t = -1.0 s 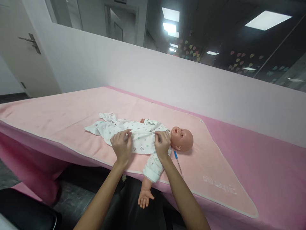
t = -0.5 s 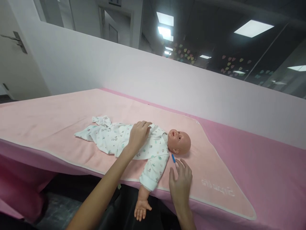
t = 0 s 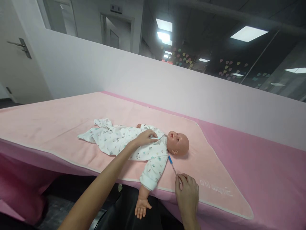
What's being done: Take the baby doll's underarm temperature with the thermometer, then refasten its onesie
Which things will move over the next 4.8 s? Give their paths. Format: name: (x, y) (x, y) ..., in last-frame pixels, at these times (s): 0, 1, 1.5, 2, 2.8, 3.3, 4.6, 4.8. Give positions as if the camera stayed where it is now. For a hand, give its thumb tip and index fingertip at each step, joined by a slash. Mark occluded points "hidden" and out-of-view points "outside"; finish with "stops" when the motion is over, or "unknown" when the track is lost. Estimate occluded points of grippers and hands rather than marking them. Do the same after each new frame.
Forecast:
thermometer with blue tip: (174, 169) (160, 125) (157, 125) hidden hidden hidden hidden hidden
white patterned baby onesie: (131, 141) (134, 142) (133, 144) (133, 147) (132, 145) stops
left hand: (158, 140)/(156, 139) (164, 117)/(160, 121) (164, 118)/(161, 123) (155, 129)/(157, 126) (153, 122)/(152, 120) (152, 127)/(148, 127) (152, 128)/(145, 128) (152, 127)/(145, 128)
right hand: (179, 177)/(178, 176) (165, 131)/(164, 135) (162, 128)/(164, 126) unknown

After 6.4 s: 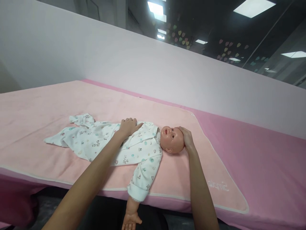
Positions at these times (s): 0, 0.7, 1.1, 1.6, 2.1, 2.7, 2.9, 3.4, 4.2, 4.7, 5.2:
left hand: (142, 123)/(136, 123) (142, 123)/(136, 124) (142, 123)/(136, 123) (142, 123)/(136, 123) (142, 123)/(136, 123) (142, 123)/(136, 123) (142, 124)/(136, 123) (142, 124)/(136, 123) (141, 124)/(138, 123) (157, 141)/(158, 134) (150, 124)/(150, 129)
right hand: (179, 127)/(174, 129) (180, 126)/(185, 121) (179, 127)/(174, 129) (179, 127)/(174, 129) (180, 126)/(186, 119) (180, 127)/(176, 125) (179, 128)/(176, 126) stops

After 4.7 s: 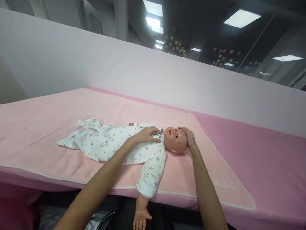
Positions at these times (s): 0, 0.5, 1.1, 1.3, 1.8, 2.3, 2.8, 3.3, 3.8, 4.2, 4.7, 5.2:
thermometer with blue tip: hidden hidden hidden hidden (167, 120) (178, 167) stops
left hand: (162, 140)/(162, 134) (154, 125)/(154, 130) (151, 120)/(153, 125) (152, 123)/(152, 128) (159, 141)/(160, 142) (160, 140)/(162, 138) (156, 129)/(156, 130) (155, 128)/(154, 129) (156, 133)/(157, 132) stops
right hand: (183, 129)/(179, 129) (182, 127)/(177, 128) (155, 127)/(154, 127) (164, 128)/(161, 130) (183, 128)/(183, 123) (187, 178)/(188, 174) (182, 181)/(182, 176) (155, 138)/(153, 135) (158, 137)/(154, 134) (157, 136)/(154, 133) (157, 136)/(154, 132) (157, 138)/(157, 131)

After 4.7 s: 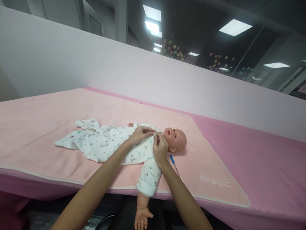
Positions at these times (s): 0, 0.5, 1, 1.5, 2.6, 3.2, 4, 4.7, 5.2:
left hand: (155, 134)/(156, 132) (154, 134)/(156, 132) (152, 140)/(159, 132) (131, 144)/(137, 142) (142, 142)/(145, 138) (140, 141)/(144, 138) (139, 140)/(143, 140) (141, 141)/(143, 139) (127, 142)/(130, 138)
right hand: (156, 136)/(154, 133) (157, 138)/(156, 132) (160, 137)/(158, 132) (147, 140)/(144, 138) (147, 139)/(144, 140) (147, 139)/(144, 140) (147, 139)/(144, 140) (147, 139)/(145, 140) (145, 142)/(140, 141)

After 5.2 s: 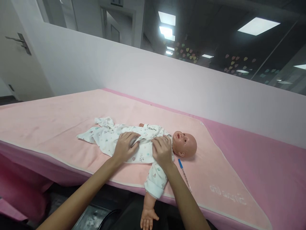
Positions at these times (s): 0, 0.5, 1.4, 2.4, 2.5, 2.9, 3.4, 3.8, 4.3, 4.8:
left hand: (138, 141)/(141, 137) (133, 137)/(139, 135) (138, 142)/(141, 140) (137, 142)/(140, 141) (137, 142)/(140, 141) (138, 142)/(140, 140) (138, 142)/(140, 141) (138, 143)/(139, 144) (133, 135)/(128, 145) (133, 133)/(127, 143)
right hand: (154, 143)/(150, 141) (143, 142)/(141, 142) (145, 140)/(144, 143) (144, 140)/(144, 143) (144, 140)/(144, 143) (144, 140)/(144, 143) (145, 140)/(143, 142) (144, 140)/(143, 142) (146, 138)/(145, 141) (151, 138)/(149, 141)

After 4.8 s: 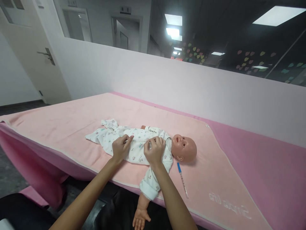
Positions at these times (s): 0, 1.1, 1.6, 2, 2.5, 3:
thermometer with blue tip: (182, 179) (182, 179) (182, 179) (182, 179) (182, 179) (179, 167)
white patterned baby onesie: (137, 146) (134, 147) (133, 145) (131, 144) (132, 145) (135, 144)
left hand: (132, 136)/(127, 145) (129, 137)/(130, 140) (132, 139)/(131, 136) (129, 138)/(129, 138) (126, 136)/(127, 135) (128, 138)/(129, 136)
right hand: (149, 141)/(148, 143) (164, 147)/(161, 142) (167, 143)/(163, 139) (167, 145)/(160, 143) (167, 145)/(160, 143) (178, 162)/(175, 159)

